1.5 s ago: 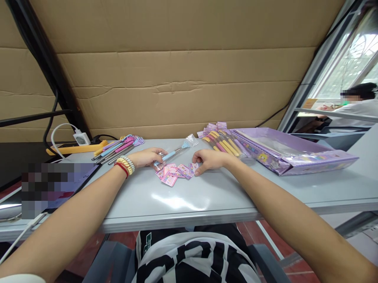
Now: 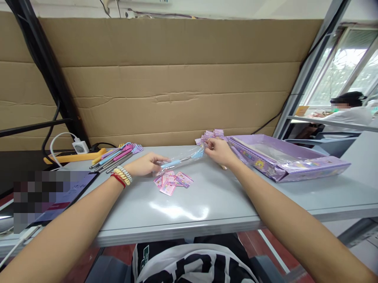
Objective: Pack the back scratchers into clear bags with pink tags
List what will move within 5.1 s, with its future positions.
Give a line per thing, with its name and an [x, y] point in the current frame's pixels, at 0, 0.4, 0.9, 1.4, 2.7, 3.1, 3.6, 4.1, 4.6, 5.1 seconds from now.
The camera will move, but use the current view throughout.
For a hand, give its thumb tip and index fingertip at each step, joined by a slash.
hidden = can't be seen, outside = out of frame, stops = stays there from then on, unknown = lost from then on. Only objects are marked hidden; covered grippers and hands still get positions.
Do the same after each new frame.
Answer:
blue back scratcher in clear bag: [182, 160] [183, 159] [174, 159] [175, 157] [175, 158] [179, 155] [180, 155] [179, 153] stops
left hand: [163, 171]/[174, 165] [163, 171]/[173, 165] [159, 169]/[163, 165] [158, 169]/[161, 165] [159, 168]/[162, 164] [158, 166]/[161, 161] stops
right hand: [208, 150]/[212, 150] [211, 150]/[214, 149] [211, 148]/[213, 144] [215, 146]/[208, 141] [216, 149]/[210, 142] [211, 146]/[211, 141] [213, 141]/[210, 137] [212, 140]/[211, 139] [210, 137]/[213, 139] [206, 147]/[208, 147]

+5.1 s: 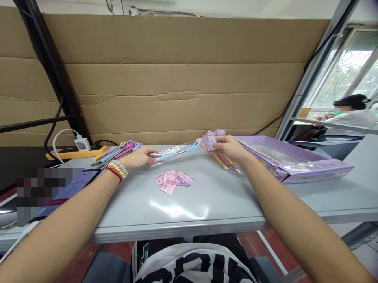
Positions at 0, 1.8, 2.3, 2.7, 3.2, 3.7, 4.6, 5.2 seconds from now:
blue back scratcher in clear bag: [178, 151] [184, 156] [182, 137] [196, 138] [202, 131] [185, 132] [227, 147] [228, 150]
pink paper tag: [210, 142] [210, 145] [195, 114] [214, 117] [218, 106] [177, 104] [219, 131] [215, 132]
left hand: [160, 163]/[162, 160] [164, 170]/[168, 165] [176, 158]/[175, 149] [184, 164]/[181, 152] [189, 176]/[195, 156] [184, 181]/[197, 160] [166, 167]/[171, 161] [165, 167]/[170, 162]
right hand: [208, 146]/[210, 147] [209, 146]/[212, 149] [197, 150]/[204, 150] [184, 173]/[182, 171] [181, 159]/[194, 167] [193, 162]/[202, 162] [225, 152]/[233, 155] [223, 151]/[224, 145]

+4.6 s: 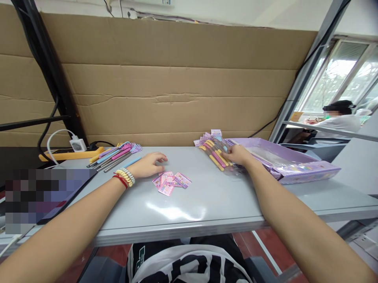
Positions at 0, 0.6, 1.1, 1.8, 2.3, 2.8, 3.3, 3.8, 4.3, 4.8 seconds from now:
blue back scratcher in clear bag: [223, 149] [225, 152] [226, 150] [216, 142] stops
purple-headed metal back scratcher: hidden hidden hidden hidden hidden [168, 154] [179, 160] [181, 157] stops
left hand: [164, 169]/[168, 163] [163, 169]/[167, 163] [163, 170]/[167, 165] [132, 158]/[127, 156] [125, 160]/[121, 160] [154, 155]/[155, 157] [169, 162]/[167, 162] [167, 159]/[164, 161] [165, 163]/[166, 165] [166, 164]/[168, 166]
right hand: [222, 154]/[229, 157] [219, 153]/[221, 147] [220, 146]/[223, 144] [202, 159]/[202, 159] [203, 159]/[204, 159] [200, 156]/[200, 151] [192, 161]/[196, 164] [193, 157]/[196, 159] [196, 154]/[196, 152] [192, 159]/[195, 159]

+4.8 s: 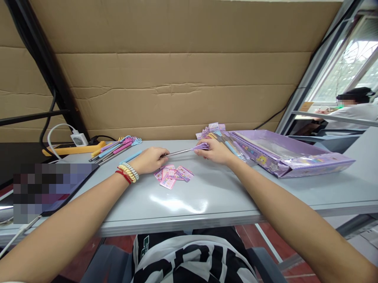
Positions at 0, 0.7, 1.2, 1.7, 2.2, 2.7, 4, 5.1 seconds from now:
purple-headed metal back scratcher: [185, 151] [189, 145] [190, 147] [191, 148] [190, 147] [188, 143] [188, 146] [185, 149]
purple handle grip: hidden hidden hidden hidden [137, 133] [151, 147] [160, 150] [158, 156]
left hand: [168, 158]/[169, 159] [132, 142]/[131, 142] [116, 144]/[106, 143] [118, 146]/[111, 145] [136, 133]/[129, 143] [148, 148]/[147, 153] [158, 153]/[157, 159] unknown
right hand: [194, 152]/[197, 152] [201, 145]/[207, 152] [202, 145]/[209, 152] [202, 146]/[208, 152] [201, 145]/[208, 152] [202, 142]/[208, 152] [200, 143]/[206, 150] [199, 145]/[207, 154]

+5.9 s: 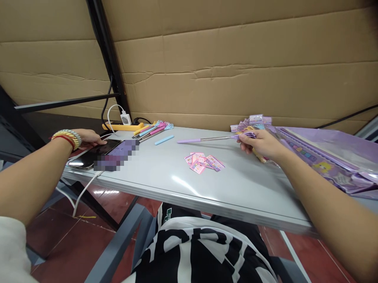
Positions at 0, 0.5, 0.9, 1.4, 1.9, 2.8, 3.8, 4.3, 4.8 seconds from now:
purple-headed metal back scratcher: [218, 138] [217, 138] [218, 133] [223, 131] [218, 139] [218, 144] [223, 141] stops
purple handle grip: [189, 141] [188, 141] [189, 133] [194, 130] [197, 135] [200, 143] [208, 139] [208, 143] [205, 142]
right hand: [236, 136]/[242, 146] [235, 136]/[243, 146] [240, 132]/[242, 142] [242, 130]/[243, 140] [235, 143]/[237, 145] [230, 146]/[237, 154] [230, 146]/[226, 142] [229, 149]/[224, 150] [228, 145]/[224, 137]

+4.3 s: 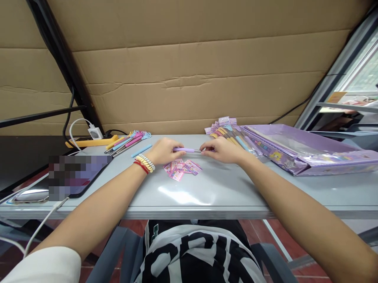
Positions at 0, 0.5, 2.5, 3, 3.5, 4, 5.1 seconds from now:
purple-headed metal back scratcher: [197, 150] [197, 147] [185, 150] stops
purple handle grip: [184, 149] [181, 149] [174, 152] [173, 152] [174, 153] hidden hidden
empty clear plastic bag: hidden hidden hidden [277, 138] [305, 115] [232, 104] [189, 131]
right hand: [203, 153]/[200, 154] [201, 149]/[198, 142] unknown

